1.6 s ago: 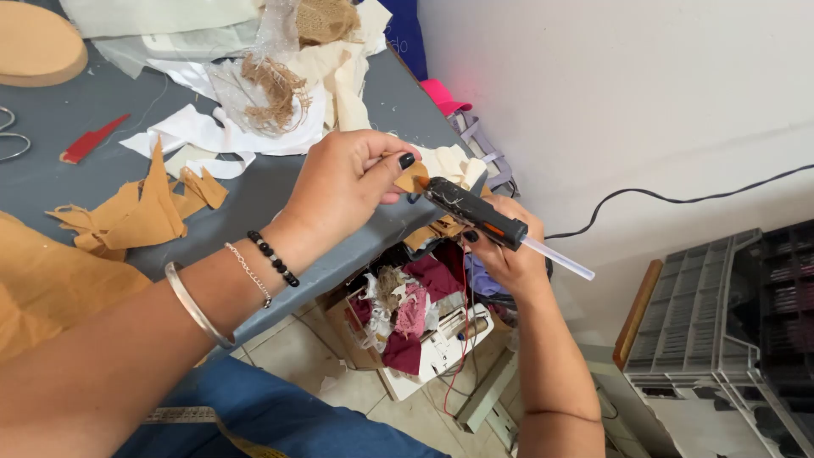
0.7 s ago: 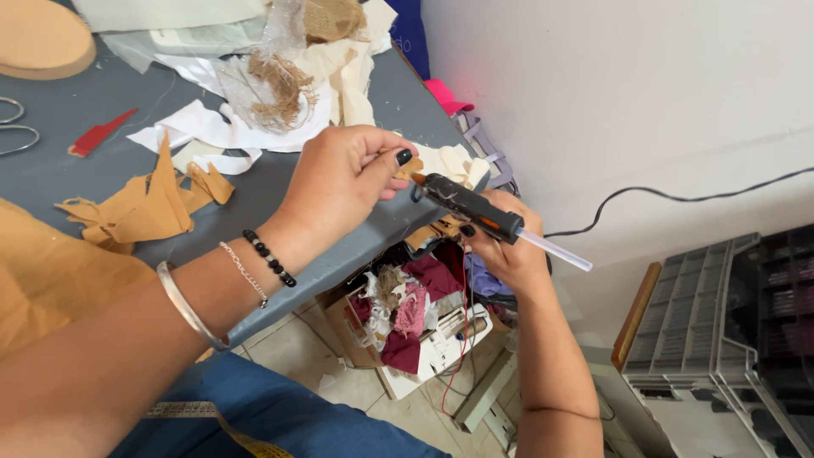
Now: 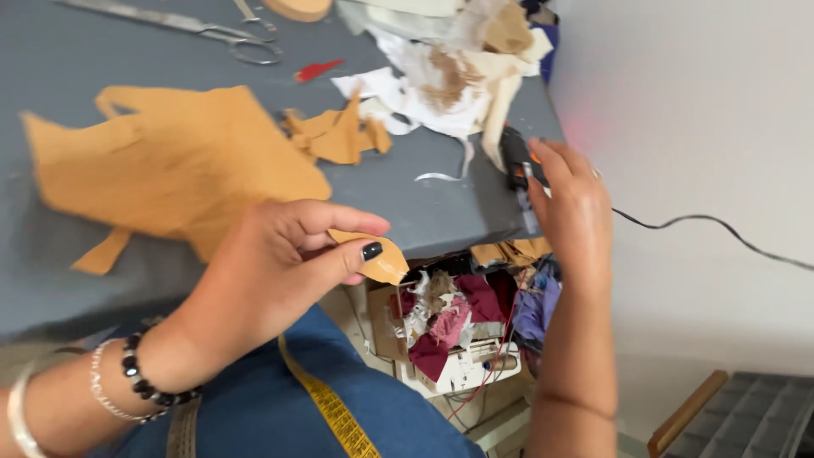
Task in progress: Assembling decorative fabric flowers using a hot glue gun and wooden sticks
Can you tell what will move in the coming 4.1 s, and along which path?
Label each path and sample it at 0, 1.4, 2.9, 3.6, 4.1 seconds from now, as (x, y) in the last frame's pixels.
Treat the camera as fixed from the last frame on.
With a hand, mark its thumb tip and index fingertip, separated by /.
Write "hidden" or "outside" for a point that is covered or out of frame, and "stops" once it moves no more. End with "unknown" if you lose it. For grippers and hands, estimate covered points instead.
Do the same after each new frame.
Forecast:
black hot glue gun: (519, 160) (482, 172) stops
tan fabric leaf: (376, 258) (200, 318) (197, 322) outside outside
left hand: (368, 250)/(390, 229) (177, 320)/(174, 300) (175, 326)/(174, 297) outside outside
right hand: (538, 183)/(534, 142) (237, 332)/(277, 284) (243, 324)/(269, 292) (317, 265)/(346, 252) outside

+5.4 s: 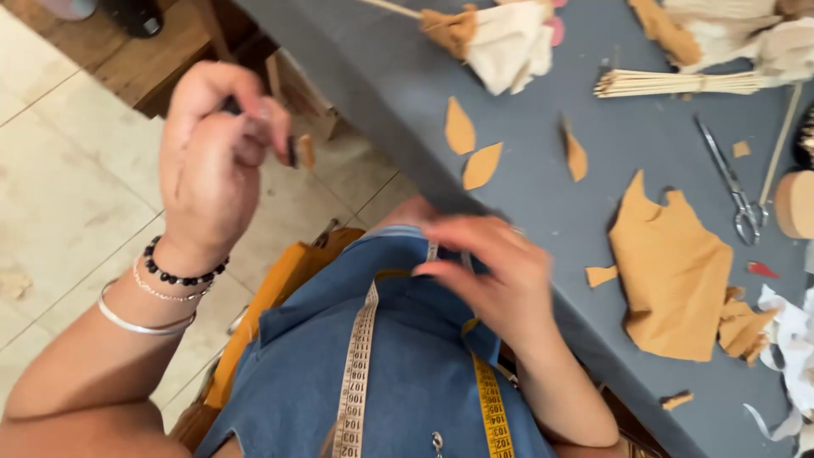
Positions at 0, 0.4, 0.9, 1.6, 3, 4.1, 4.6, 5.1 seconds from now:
tan fabric leaf: (305, 150) hidden hidden (575, 227) (549, 210) stops
cream fabric flower on a wooden stick: (501, 43) (501, 43) (501, 43) (501, 43) (501, 43) (499, 112) (737, 241) (761, 256)
left hand: (250, 136)/(256, 117) (336, 208)/(349, 213) (462, 258)/(474, 278) (587, 259)/(591, 231) (486, 164)/(507, 178) (463, 246)/(479, 221) (600, 278)/(639, 274) (580, 229)/(589, 244)
right hand: (419, 273)/(429, 233) (322, 279)/(364, 258) (582, 215)/(600, 191) (648, 251)/(640, 238) (632, 319)/(655, 322) (607, 269)/(611, 251) (605, 346)/(608, 331) (625, 360)/(633, 339)

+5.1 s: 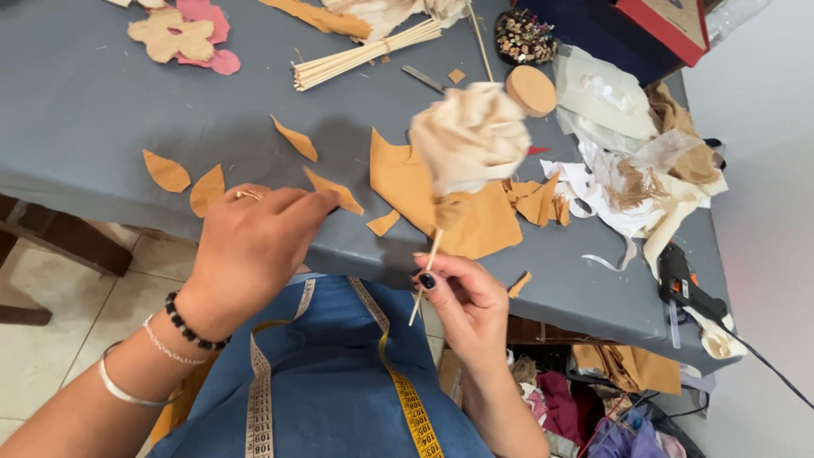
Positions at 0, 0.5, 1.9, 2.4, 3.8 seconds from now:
black hot glue gun: (678, 280) (678, 280) (678, 280) (678, 280) (742, 288)
cream fabric flower on a wooden stick: (468, 142) (433, 145) (477, 223) (487, 271) (613, 205)
left hand: (313, 198)/(332, 205) (369, 237)/(402, 233) (434, 297)/(440, 269) (490, 331)/(488, 296) (593, 233)/(577, 227)
right hand: (426, 278)/(423, 258) (413, 283)/(408, 269) (433, 303)/(435, 293) (490, 358)/(496, 340) (764, 316)/(768, 286)

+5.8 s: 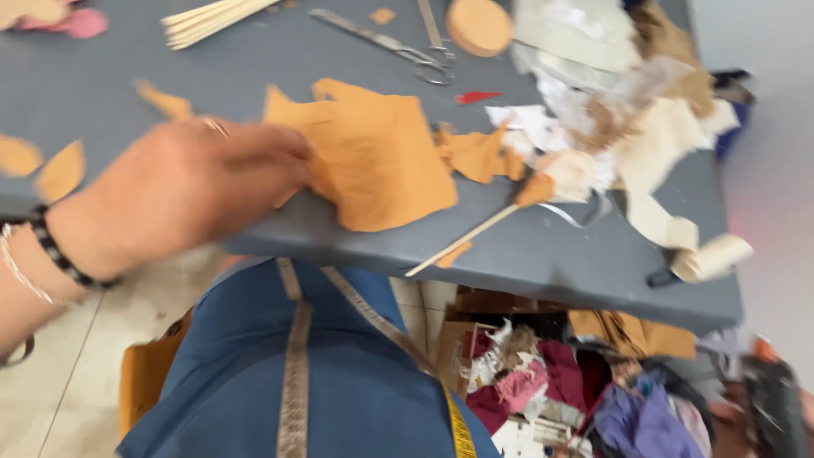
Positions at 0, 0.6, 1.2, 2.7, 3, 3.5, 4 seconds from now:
black hot glue gun: (771, 401) (675, 413) (657, 396) (656, 394) (653, 394) (655, 385) (661, 328)
tan fabric leaf: hidden (690, 283) (687, 294) (671, 290) (663, 289) (657, 283) (645, 270)
left hand: (287, 182)/(296, 175) (650, 293)/(665, 295) (641, 325)/(640, 311) (631, 290)/(635, 288) (622, 281)/(636, 286) (614, 282)/(630, 286) (560, 272)/(599, 266)
right hand: (744, 422)/(747, 402) (628, 402)/(667, 383) (610, 385)/(650, 370) (614, 385)/(649, 370) (607, 382)/(647, 374) (613, 372)/(653, 368) (638, 339)/(664, 331)

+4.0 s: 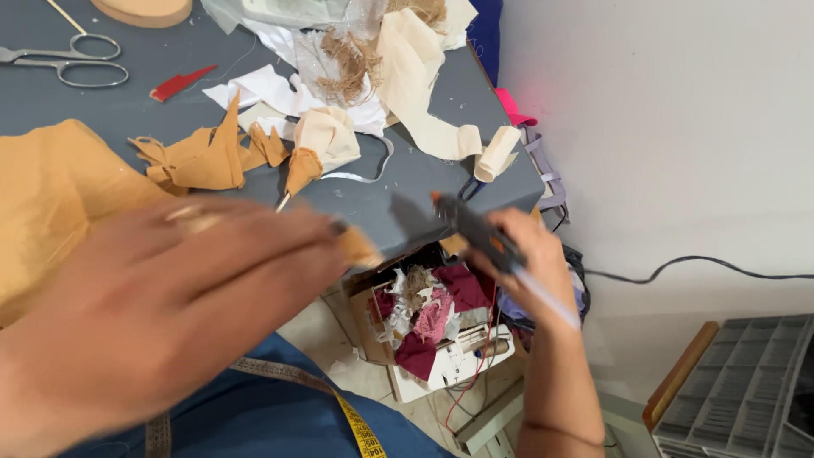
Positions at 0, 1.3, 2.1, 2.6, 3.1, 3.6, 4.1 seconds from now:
black hot glue gun: (478, 234) (439, 173) stops
tan fabric leaf: (357, 247) outside outside hidden hidden hidden hidden
cream fabric flower on a wooden stick: (323, 141) (291, 143) outside (60, 82) outside (43, 149) (55, 210)
left hand: (289, 285)/(335, 250) outside outside unknown
right hand: (466, 254)/(482, 235) (271, 357)/(249, 351) (105, 452)/(79, 451) (113, 355)/(85, 380) (85, 405)/(68, 399) (100, 357)/(76, 342) (57, 394)/(40, 351)

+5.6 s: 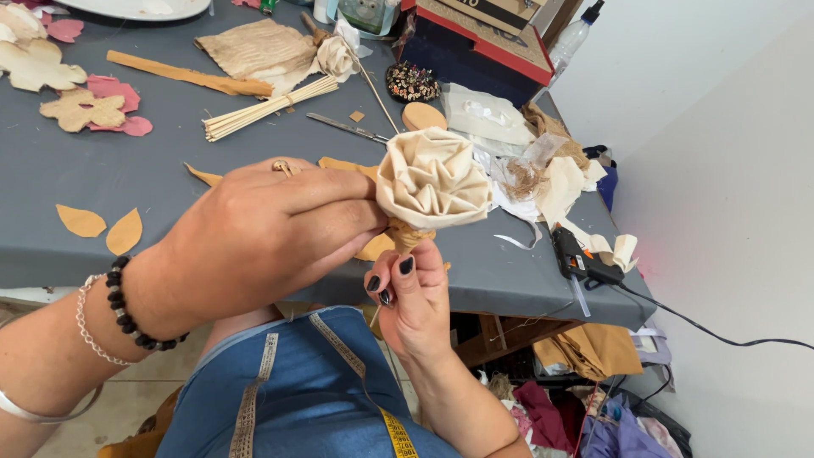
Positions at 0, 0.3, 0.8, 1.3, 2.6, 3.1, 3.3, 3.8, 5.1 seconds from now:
tan fabric leaf: hidden (389, 213) (366, 227) (362, 225) (379, 229) (367, 224) (368, 230) (382, 233) (381, 226)
cream fabric flower on a wooden stick: (432, 181) (456, 190) (440, 204) (441, 210) (445, 206) (445, 206) (447, 204) (451, 210) (453, 217)
left hand: (370, 223)/(377, 216) (330, 225)/(316, 194) (369, 249)/(381, 233) (373, 253)/(374, 276) (354, 250)/(329, 208) (340, 248)/(377, 241) (325, 242)/(366, 260) (330, 253)/(377, 266) (371, 264)/(349, 231)
right hand: (406, 260)/(394, 239) (413, 262)/(402, 247) (401, 270)/(389, 261) (399, 271)/(383, 268) (403, 267)/(392, 245) (402, 270)/(395, 239) (398, 271)/(393, 238) (401, 274)/(400, 233) (407, 276)/(388, 286)

